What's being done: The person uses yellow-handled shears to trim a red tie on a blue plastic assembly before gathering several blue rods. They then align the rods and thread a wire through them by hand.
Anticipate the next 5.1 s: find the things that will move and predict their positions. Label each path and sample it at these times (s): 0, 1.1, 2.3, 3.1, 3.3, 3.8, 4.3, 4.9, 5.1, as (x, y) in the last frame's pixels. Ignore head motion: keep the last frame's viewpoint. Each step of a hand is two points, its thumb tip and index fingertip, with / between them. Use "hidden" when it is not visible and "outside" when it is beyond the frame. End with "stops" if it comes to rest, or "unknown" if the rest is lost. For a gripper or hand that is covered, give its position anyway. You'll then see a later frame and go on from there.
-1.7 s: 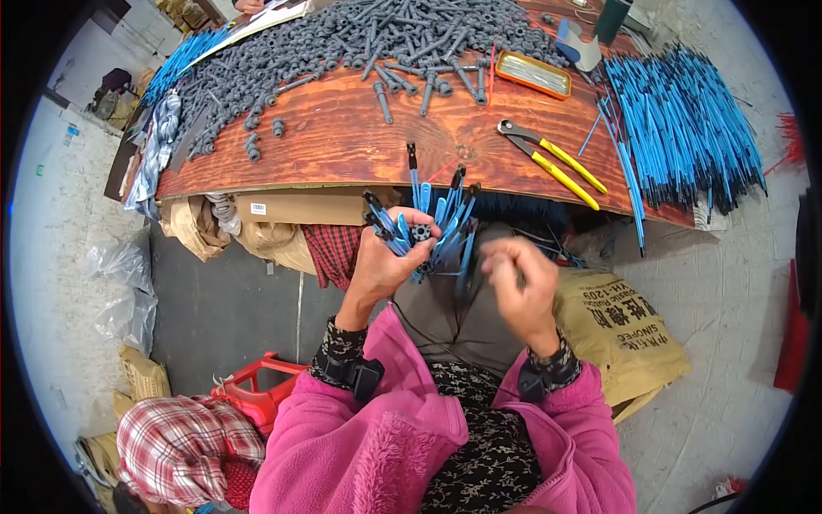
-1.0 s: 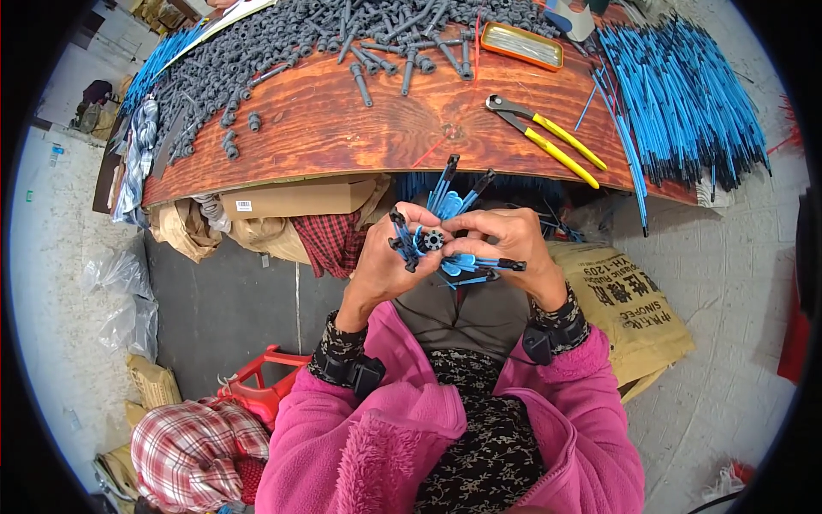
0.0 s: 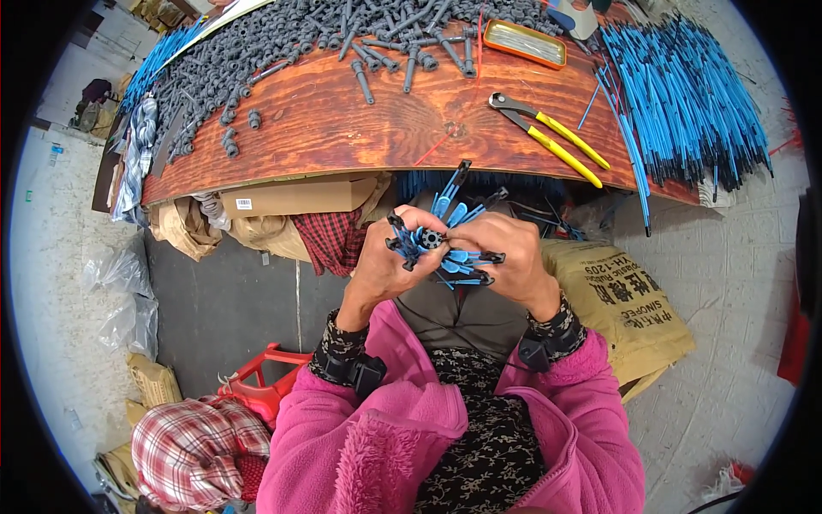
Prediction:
blue umbrella rib assembly with grey hub: (435, 239) (426, 247) (429, 253) (434, 253) (435, 253) (441, 274) (432, 262) stops
yellow-handled cutting pliers: (542, 131) (542, 131) (504, 265) (512, 240) (513, 238) (508, 297) (505, 288) (508, 269) (505, 296)
left hand: (442, 250)/(438, 232) (440, 256)/(437, 243) (440, 259)/(442, 239) (447, 263)/(438, 246) (447, 264)/(436, 246) (449, 287)/(463, 252) (443, 277)/(462, 240) (443, 277)/(464, 244) (444, 287)/(465, 255)
right hand: (457, 245)/(456, 233) (541, 163)/(550, 158) (518, 291)/(515, 278) (544, 246)/(528, 225) (549, 242)/(532, 219) (524, 314)/(542, 325) (530, 329)/(534, 306) (537, 291)/(537, 240) (527, 312)/(509, 302)

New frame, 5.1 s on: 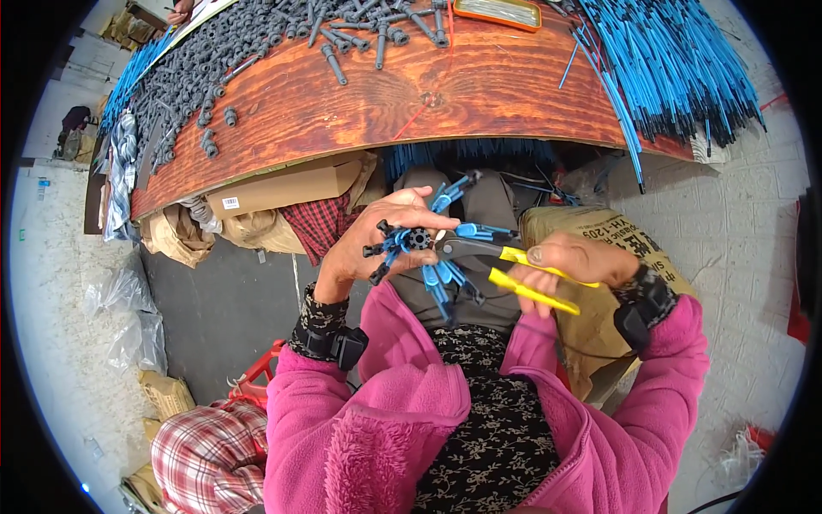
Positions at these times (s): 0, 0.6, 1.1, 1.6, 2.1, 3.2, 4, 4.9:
blue umbrella rib assembly with grey hub: (421, 239) (413, 229) (418, 235) (408, 221) (415, 234) (412, 235) (415, 236) (401, 238)
yellow-handled cutting pliers: (500, 265) (490, 246) (496, 257) (487, 234) (491, 249) (492, 242) (492, 244) (469, 252)
left hand: (435, 262)/(453, 226) (431, 255)/(442, 218) (429, 261)/(443, 221) (421, 247)/(432, 208) (424, 257)/(441, 219) (425, 254)/(437, 225) (425, 265)/(440, 226) (414, 264)/(429, 228)
right hand: (524, 280)/(506, 272) (524, 297)/(520, 239) (539, 276)/(527, 285) (519, 260)/(521, 211) (522, 270)/(509, 266) (515, 257)/(509, 241) (515, 260)/(500, 238) (479, 261)/(469, 266)

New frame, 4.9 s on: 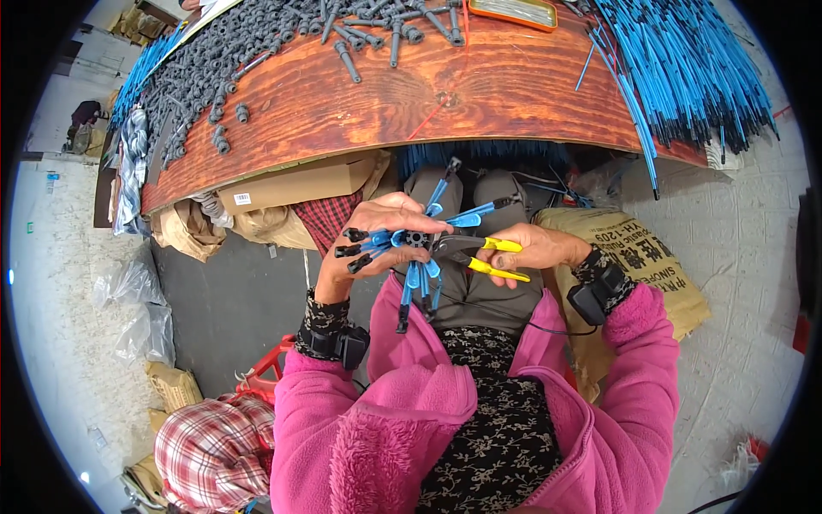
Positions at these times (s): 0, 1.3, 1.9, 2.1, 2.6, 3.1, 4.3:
blue umbrella rib assembly with grey hub: (414, 239) (410, 235) (410, 233) (412, 231) (423, 230) (408, 207) (239, 150)
yellow-handled cutting pliers: (482, 253) (488, 243) (484, 251) (491, 240) (500, 240) (494, 218) (527, 95)
left hand: (426, 265)/(442, 229) (420, 262)/(436, 215) (418, 259)/(437, 214) (422, 255)/(438, 209) (435, 252)/(448, 213) (419, 223)/(422, 199) (265, 180)/(263, 165)
right hand: (492, 263)/(481, 268) (513, 258)/(499, 256) (496, 259)/(500, 269) (505, 253)/(511, 260) (527, 257)/(526, 243) (524, 235)/(528, 221) (543, 120)/(562, 88)

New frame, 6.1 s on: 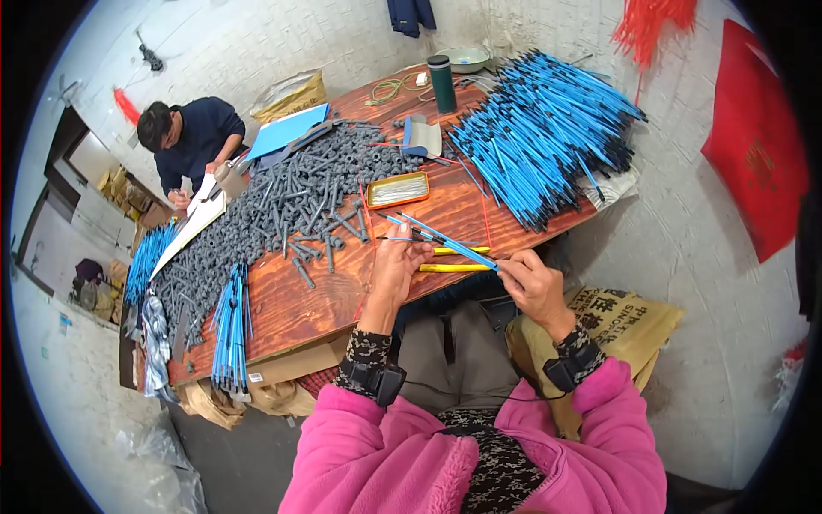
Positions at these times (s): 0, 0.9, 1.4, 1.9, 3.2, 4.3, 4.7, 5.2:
bunch of blue rods with black tips: (446, 243) (402, 259) (382, 256) (415, 259) (405, 280) (418, 260) (414, 265) (417, 272)
left hand: (401, 229)/(406, 217) (377, 233)/(375, 229) (347, 240)/(352, 237) (391, 238)/(388, 237) (370, 244)/(375, 237) (372, 229)/(373, 228) (370, 228)/(375, 227) (365, 227)/(372, 225)
right hand: (504, 275)/(503, 265) (440, 306)/(438, 296) (429, 302)/(426, 294) (452, 306)/(452, 297) (512, 200)/(522, 193) (521, 207)/(534, 229) (521, 226)/(527, 244) (513, 241)/(512, 258)

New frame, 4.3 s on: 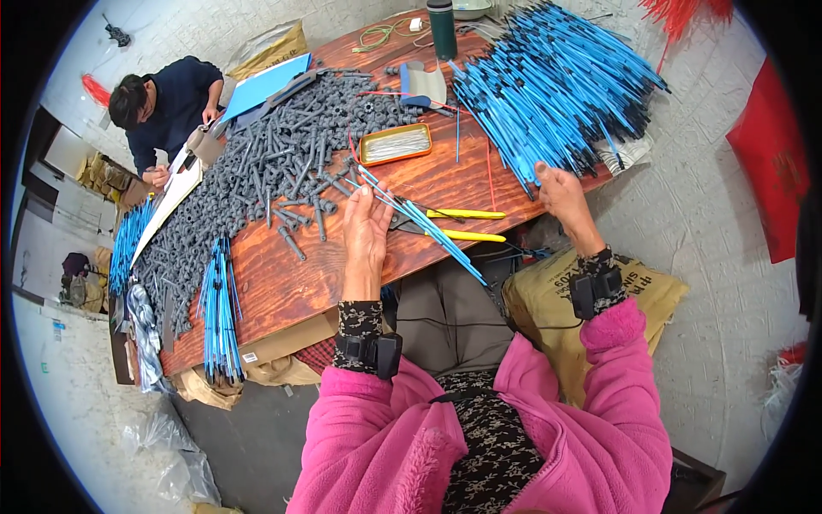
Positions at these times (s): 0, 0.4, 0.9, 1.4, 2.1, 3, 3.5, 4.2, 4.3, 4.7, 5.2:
bunch of blue rods with black tips: (417, 221) (413, 226) (417, 235) (419, 230) (438, 192) (447, 195) (389, 195) (440, 174) (442, 173) (434, 181) (444, 186)
left hand: (364, 189)/(366, 187) (362, 187)/(368, 186) (357, 186)/(365, 184) (366, 184)/(372, 178) (403, 155)/(401, 153) (411, 165)/(405, 161) (340, 176)/(334, 171) (413, 139)/(411, 134) (412, 139)/(410, 133) (396, 143)/(397, 138) (392, 146)/(395, 146)
right hand: (535, 166)/(548, 191) (535, 187)/(539, 207) (527, 204)/(523, 221) (530, 204)/(526, 231) (514, 210)/(520, 229) (551, 193)/(554, 195) (555, 195)/(559, 193) (545, 186)/(554, 187) (545, 187)/(553, 187) (556, 195)/(563, 191) (550, 188)/(554, 178)

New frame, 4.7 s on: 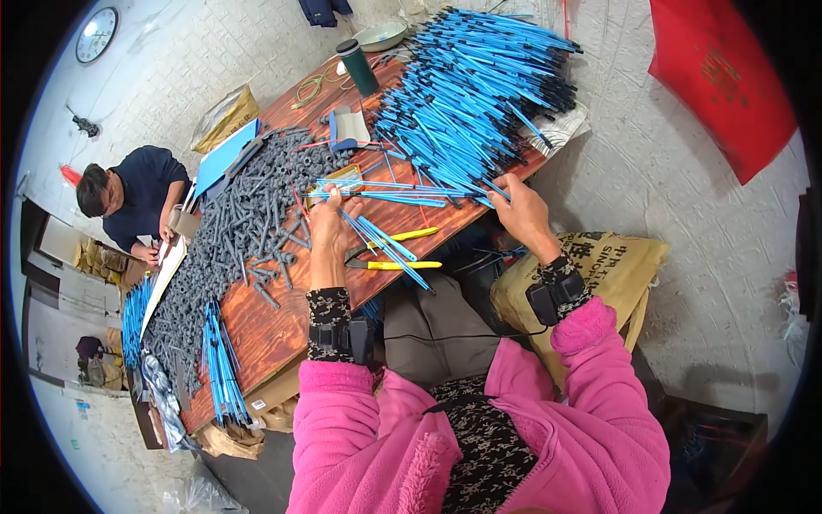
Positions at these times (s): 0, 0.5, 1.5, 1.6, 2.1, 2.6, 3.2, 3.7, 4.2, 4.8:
bunch of blue rods with black tips: (379, 213) (383, 216) (378, 230) (369, 228) (363, 250) (350, 256) stops
left hand: (336, 188)/(337, 184) (336, 191)/(339, 190) (320, 187)/(322, 181) (308, 191)/(310, 185) (296, 224)/(298, 215) (296, 231)/(300, 220) (287, 238)/(296, 227) (298, 237)/(303, 226) (301, 239)/(304, 231) (304, 236)/(304, 233)
right hand: (492, 195)/(501, 188) (477, 191)/(478, 181) (430, 184)/(432, 184) (431, 185)/(432, 184) (432, 219)/(435, 234) (427, 264)/(430, 280) (434, 260)/(437, 267) (434, 267)/(435, 266) (430, 270)/(432, 265) (427, 278)/(429, 272)

